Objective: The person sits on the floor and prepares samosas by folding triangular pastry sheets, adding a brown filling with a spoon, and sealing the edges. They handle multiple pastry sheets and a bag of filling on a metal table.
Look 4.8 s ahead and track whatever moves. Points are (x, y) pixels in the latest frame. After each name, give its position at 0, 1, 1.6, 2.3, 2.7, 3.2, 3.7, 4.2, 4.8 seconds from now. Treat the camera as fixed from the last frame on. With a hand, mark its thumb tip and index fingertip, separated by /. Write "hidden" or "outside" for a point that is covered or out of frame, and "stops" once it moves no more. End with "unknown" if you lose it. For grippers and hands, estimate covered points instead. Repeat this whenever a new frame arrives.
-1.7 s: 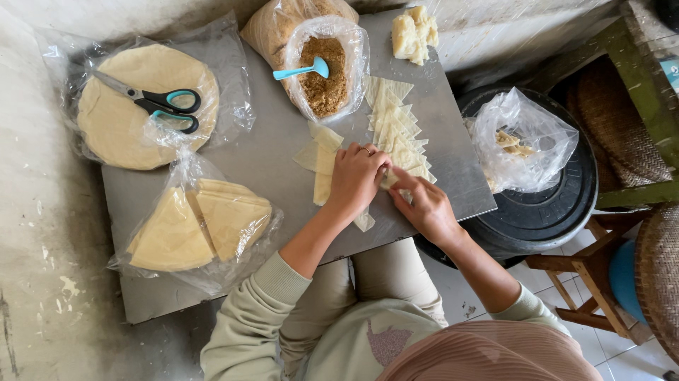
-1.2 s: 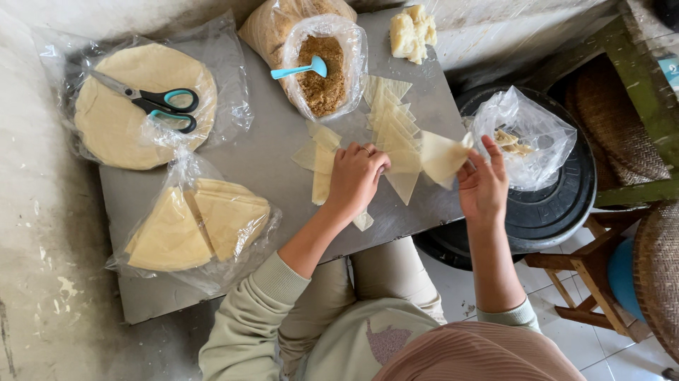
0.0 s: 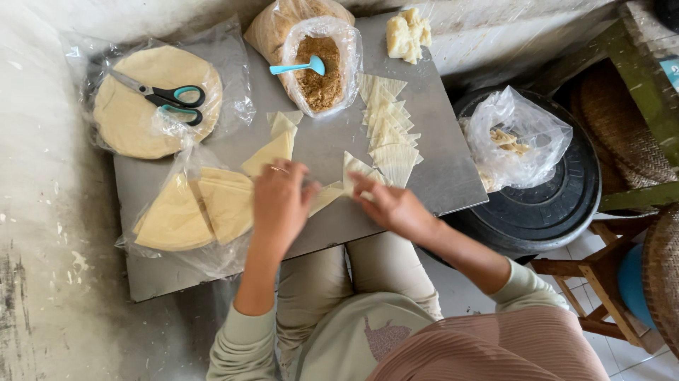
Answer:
small turquoise plastic spoon: (300, 67) (300, 67) (300, 67) (300, 67) (300, 67) (295, 60) (301, 82) (335, 60) (329, 79)
thin triangular pastry wrapper: (361, 175) (362, 178) (363, 184) (360, 183) (352, 187) stops
folded pastry triangles: (324, 197) (249, 158) stops
left hand: (315, 187)/(303, 176) (346, 183)/(338, 170) (351, 201)/(345, 187) (349, 197)/(340, 190) (336, 201)/(324, 186) stops
right hand: (359, 198)/(360, 178) (382, 178)/(387, 172) (377, 184)/(369, 169) (373, 188)/(372, 165) (375, 163)/(371, 145) (298, 63)/(294, 53) (290, 102)/(281, 85) (347, 54)/(341, 56) (346, 89)/(341, 83)

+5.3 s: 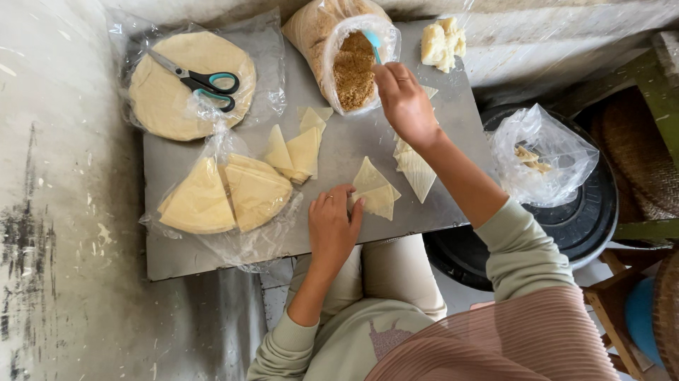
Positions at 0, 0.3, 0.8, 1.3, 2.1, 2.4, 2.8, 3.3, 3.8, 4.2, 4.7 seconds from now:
small turquoise plastic spoon: (377, 53) (364, 51) (350, 24) (358, 59) (357, 84) (373, 69) (377, 79) (375, 97) (376, 70) (366, 80) (383, 77)
right hand: (385, 83)/(379, 65) (365, 81)/(359, 62) (358, 51)/(354, 31) (374, 90)/(366, 71) (371, 107)/(367, 91) (406, 64)/(394, 67) (415, 71)/(402, 76) (409, 89)/(397, 93) (406, 61)/(396, 66) (394, 69)/(384, 75) (412, 74)/(401, 77)

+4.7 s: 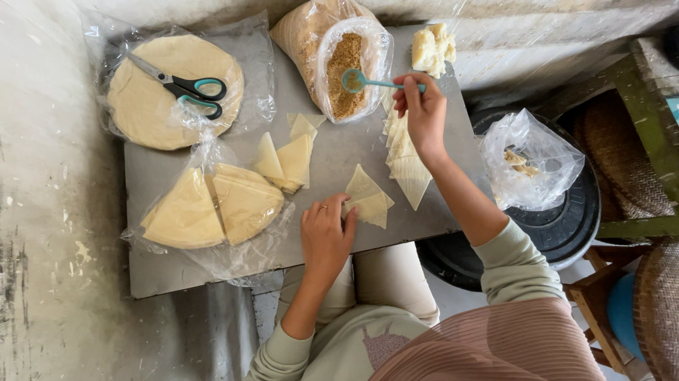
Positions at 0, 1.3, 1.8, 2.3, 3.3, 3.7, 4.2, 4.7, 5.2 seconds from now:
small turquoise plastic spoon: (378, 83) (364, 88) (375, 88) (399, 178) (394, 212) (407, 122) (378, 94) (390, 101) (406, 203)
right hand: (407, 80)/(396, 83) (390, 84)/(379, 87) (412, 84)/(398, 87) (438, 172)/(422, 175) (424, 227)/(419, 222) (438, 131)/(428, 129) (398, 93)/(391, 93) (427, 100)/(414, 103) (440, 204)/(426, 203)

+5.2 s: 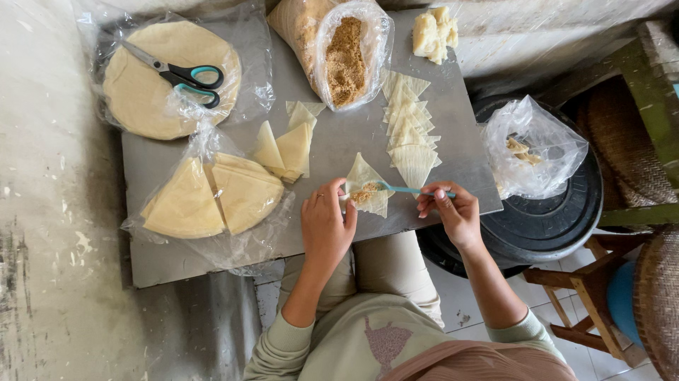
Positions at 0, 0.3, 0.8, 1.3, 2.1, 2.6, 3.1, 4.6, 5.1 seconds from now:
small turquoise plastic spoon: (405, 189) (397, 199) (400, 188) (393, 191) (372, 71) (356, 66) stops
left hand: (350, 202)/(343, 180) (350, 202)/(343, 181) (349, 201)/(342, 181) (348, 202)/(341, 181) (351, 202)/(343, 181) (348, 202)/(342, 181) (357, 206)/(347, 184) (355, 206)/(356, 196) (358, 191)/(349, 191)
right hand: (440, 190)/(426, 189) (434, 208)/(425, 206) (437, 187)/(423, 188) (428, 188)/(415, 190) (397, 81)/(393, 76) (390, 129)/(403, 100) (389, 190)/(394, 186) (376, 202)/(375, 186) (370, 189)/(372, 181)

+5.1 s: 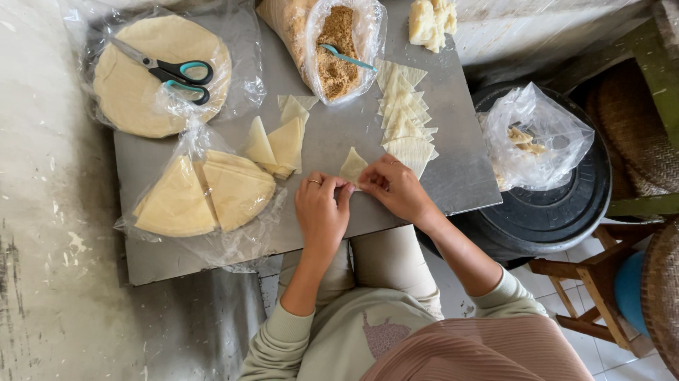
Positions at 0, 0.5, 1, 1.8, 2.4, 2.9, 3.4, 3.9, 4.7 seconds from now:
thin triangular pastry wrapper: (353, 173) (353, 171) (366, 197) (409, 174) (546, 137) hidden hidden hidden hidden
thin triangular pastry wrapper: hidden hidden (407, 158) (407, 158) (407, 158) (403, 145) (422, 141) (446, 116) (349, 177)
left hand: (352, 186)/(342, 186) (348, 183)/(341, 182) (359, 200)/(346, 190) (366, 175)/(355, 161) (378, 160)/(381, 155) (379, 153)/(381, 148) (379, 159)/(389, 141) (343, 154)/(343, 148) (334, 180)/(319, 171)
right hand: (363, 184)/(366, 176) (367, 184)/(362, 177) (387, 216)/(375, 199) (410, 166)/(406, 150) (546, 127)/(544, 123) (391, 160)/(392, 150) (433, 129)/(430, 129) (460, 99)/(456, 97) (377, 99)/(394, 70)

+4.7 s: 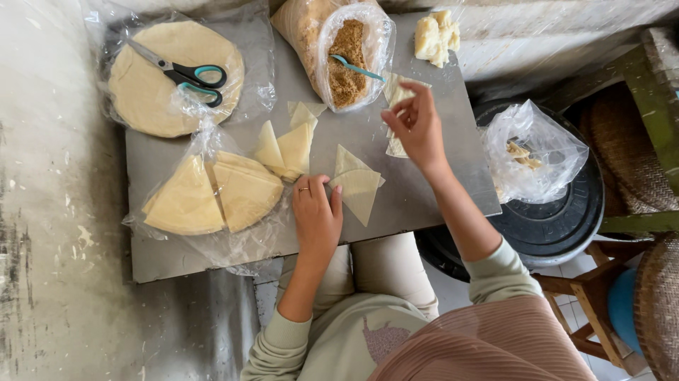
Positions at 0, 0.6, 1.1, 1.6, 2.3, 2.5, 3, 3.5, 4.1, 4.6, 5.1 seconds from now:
small turquoise plastic spoon: (356, 68) (364, 55) (382, 63) (386, 164) (381, 189) (383, 189) (388, 183) (396, 97) (363, 70) stops
left hand: (340, 187)/(326, 178) (341, 186)/(330, 187) (339, 186)/(326, 182) (333, 198)/(325, 176) (338, 186)/(325, 175) (339, 191)/(325, 173) (339, 194)/(327, 172) (340, 194)/(329, 173) (342, 192)/(334, 176) (343, 200)/(345, 184) (344, 185)/(339, 181)
right hand: (383, 111)/(400, 84) (386, 48)/(378, 53) (419, 57)/(405, 62) (418, 154)/(405, 159) (412, 199)/(402, 197) (413, 201)/(405, 197) (419, 180)/(409, 182) (427, 108)/(419, 108) (383, 168)/(387, 161) (372, 187)/(380, 164) (369, 193)/(367, 180)

